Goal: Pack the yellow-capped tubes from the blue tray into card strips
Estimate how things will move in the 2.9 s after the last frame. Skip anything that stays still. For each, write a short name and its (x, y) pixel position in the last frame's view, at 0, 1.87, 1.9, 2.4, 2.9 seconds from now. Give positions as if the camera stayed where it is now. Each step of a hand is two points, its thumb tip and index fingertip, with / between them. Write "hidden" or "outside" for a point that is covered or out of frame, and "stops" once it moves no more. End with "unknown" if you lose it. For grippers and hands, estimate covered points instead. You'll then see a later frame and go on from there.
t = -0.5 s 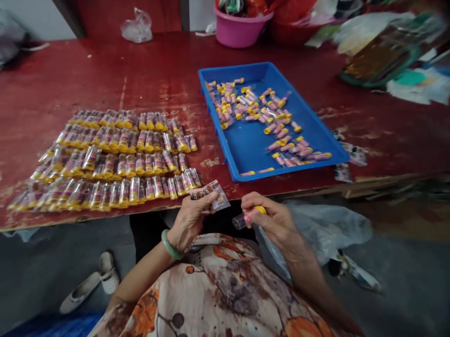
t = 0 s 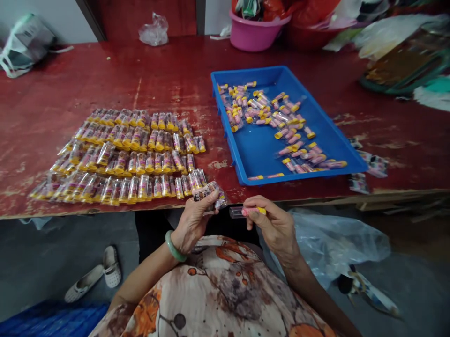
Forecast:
stack of printed label sleeves: (210, 195) (174, 213) (176, 213) (186, 217) (193, 218)
yellow-capped tube: (247, 213) (203, 225) (203, 225) (202, 214) (209, 215)
left hand: (221, 190)/(216, 190) (192, 222)/(193, 211) (191, 221)/(193, 212) (207, 223)/(206, 221) (216, 225)/(212, 223)
right hand: (248, 211)/(245, 209) (206, 232)/(200, 217) (208, 232)/(200, 219) (217, 224)/(215, 223) (222, 225)/(222, 227)

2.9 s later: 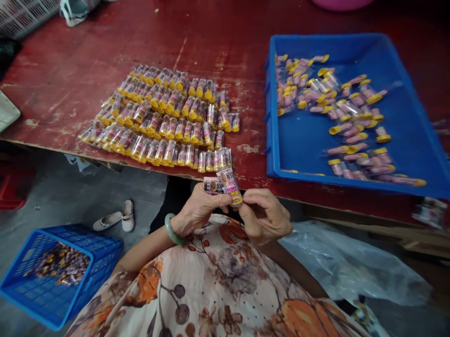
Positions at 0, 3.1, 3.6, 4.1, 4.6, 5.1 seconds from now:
stack of printed label sleeves: (214, 185) (49, 137) (197, 171) (226, 175) (233, 169) (245, 173)
yellow-capped tube: (231, 187) (58, 130) hidden hidden hidden hidden
yellow-capped tube: hidden hidden (238, 201) (246, 201) (274, 193) (269, 203)
left hand: (239, 197)/(231, 197) (50, 118)/(57, 125) (208, 165)/(208, 163) (240, 173)/(236, 173) (251, 177)/(243, 168) (265, 183)/(252, 171)

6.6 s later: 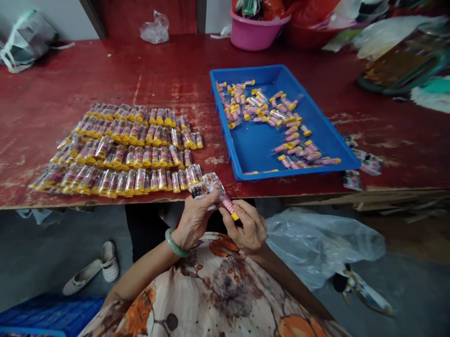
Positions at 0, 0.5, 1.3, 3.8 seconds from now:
stack of printed label sleeves: (202, 190) (206, 192) (211, 202) (140, 172)
yellow-capped tube: (227, 203) (223, 193) (228, 200) hidden
left hand: (220, 189)/(215, 190) (227, 199)/(222, 194) (233, 219)/(230, 205) (155, 159)/(150, 159)
right hand: (222, 208)/(232, 207) (235, 211)/(231, 202) (240, 214)/(237, 219) (268, 142)/(272, 137)

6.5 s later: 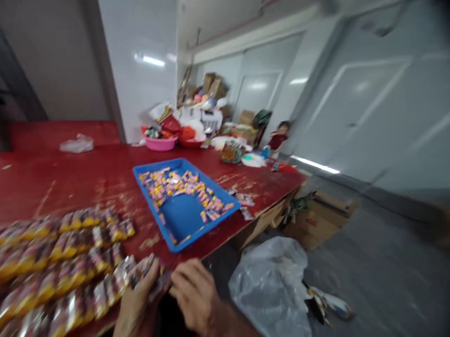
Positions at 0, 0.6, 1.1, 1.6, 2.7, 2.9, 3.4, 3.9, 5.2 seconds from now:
stack of printed label sleeves: hidden (103, 288) (102, 289) (103, 295) (111, 305) (111, 304) (110, 309) (110, 313) outside
yellow-capped tube: (169, 281) (136, 286) (137, 287) (128, 284) (132, 289) (133, 289) (132, 291) (131, 294) outside
right hand: (177, 281)/(170, 282) (143, 293)/(136, 285) (130, 295)/(130, 283) (143, 300)/(137, 284) (146, 297)/(137, 299) (148, 297)/(138, 299) (148, 301)/(138, 304) (147, 303)/(138, 306) (143, 316)/(130, 306)

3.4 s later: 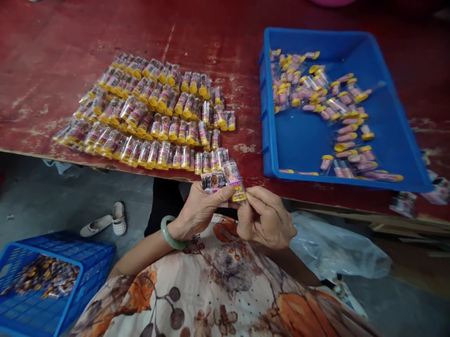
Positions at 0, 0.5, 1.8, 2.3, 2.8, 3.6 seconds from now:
stack of printed label sleeves: (214, 182) (212, 183) (123, 167) (57, 134) (106, 164) (221, 168)
yellow-capped tube: (235, 182) (232, 183) (142, 163) (58, 127) hidden hidden
left hand: (237, 186)/(235, 183) (234, 188)/(233, 184) (140, 163)/(147, 165) (80, 141)/(65, 144) (125, 158)/(132, 153) (241, 169)/(228, 159)
right hand: (245, 199)/(242, 198) (243, 199)/(240, 198) (232, 202)/(231, 192) unknown

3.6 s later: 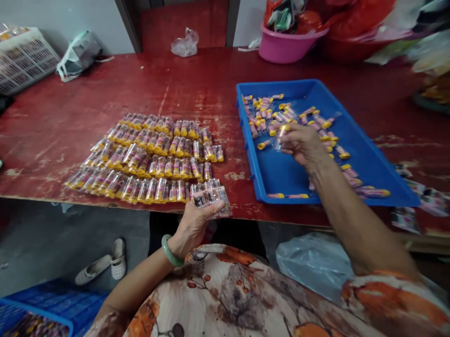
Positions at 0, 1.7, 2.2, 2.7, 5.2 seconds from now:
stack of printed label sleeves: (212, 200) (195, 211) (189, 219) (182, 228) (198, 198)
yellow-capped tube: (282, 137) (231, 232) (216, 236) (200, 240) hidden
left hand: (228, 201)/(219, 191) (208, 213)/(207, 204) unknown
right hand: (280, 131)/(271, 138) (230, 240)/(229, 229) unknown

